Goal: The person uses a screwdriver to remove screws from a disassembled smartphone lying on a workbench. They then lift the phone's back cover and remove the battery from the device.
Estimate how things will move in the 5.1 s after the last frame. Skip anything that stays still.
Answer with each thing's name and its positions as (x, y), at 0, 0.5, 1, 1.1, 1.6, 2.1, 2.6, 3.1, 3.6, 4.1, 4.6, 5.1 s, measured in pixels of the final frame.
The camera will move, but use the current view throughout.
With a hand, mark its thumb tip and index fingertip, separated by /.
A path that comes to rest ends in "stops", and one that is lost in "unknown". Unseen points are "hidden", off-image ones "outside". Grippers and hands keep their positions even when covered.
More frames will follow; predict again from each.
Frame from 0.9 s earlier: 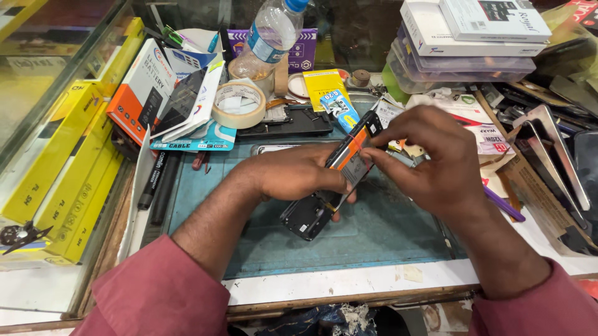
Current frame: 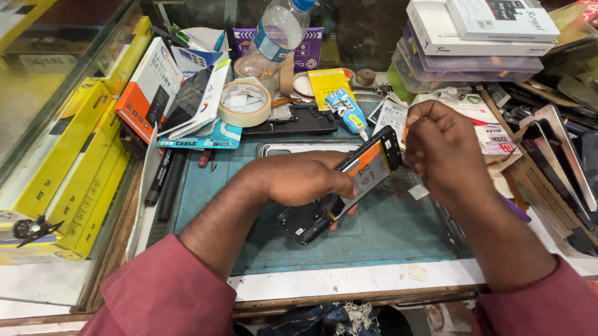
black smartphone with exposed battery: (344, 185) (336, 192) (336, 200) (336, 201) (335, 206) (341, 195) (351, 143) (350, 136) (368, 137) (366, 144) (368, 147) (369, 149)
left hand: (355, 196)/(354, 207) (344, 200)/(355, 195) (343, 206)/(354, 200) (342, 207)/(356, 199) (338, 215)/(345, 196) (353, 188)/(354, 197) (329, 124)/(334, 108) (321, 85)/(331, 87) (380, 173)/(380, 124) (384, 173)/(370, 127) (385, 183)/(348, 137) (388, 186)/(343, 140)
right hand: (410, 118)/(411, 123) (424, 122)/(429, 122) (428, 144)/(427, 135) (431, 144)/(433, 135) (422, 133)/(424, 128) (383, 178)/(376, 167) (391, 145)/(385, 143) (382, 148)/(375, 139) (395, 141)/(366, 143) (397, 155)/(386, 142) (395, 158)/(391, 154) (397, 159)/(395, 155)

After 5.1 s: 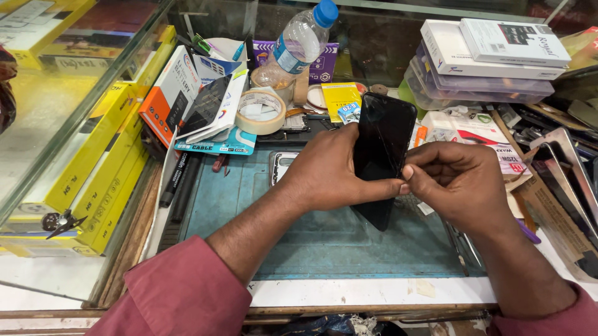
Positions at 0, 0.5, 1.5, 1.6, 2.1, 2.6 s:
black smartphone with exposed battery: (382, 160) (382, 159) (306, 85) (301, 83) (274, 72) (325, 110)
lavender phone back cover: (282, 164) (282, 164) (337, 166) (350, 154) (393, 122) (370, 97)
left hand: (400, 195)/(357, 150) (397, 197)/(378, 138) (296, 68)/(336, 87) (291, 63)/(331, 81) (265, 61)/(304, 59) (341, 97)/(355, 101)
right hand: (408, 171)/(407, 167) (407, 171)/(407, 171) (377, 189)/(382, 156) (388, 172)/(390, 145) (446, 114)/(442, 125) (419, 130)/(406, 126)

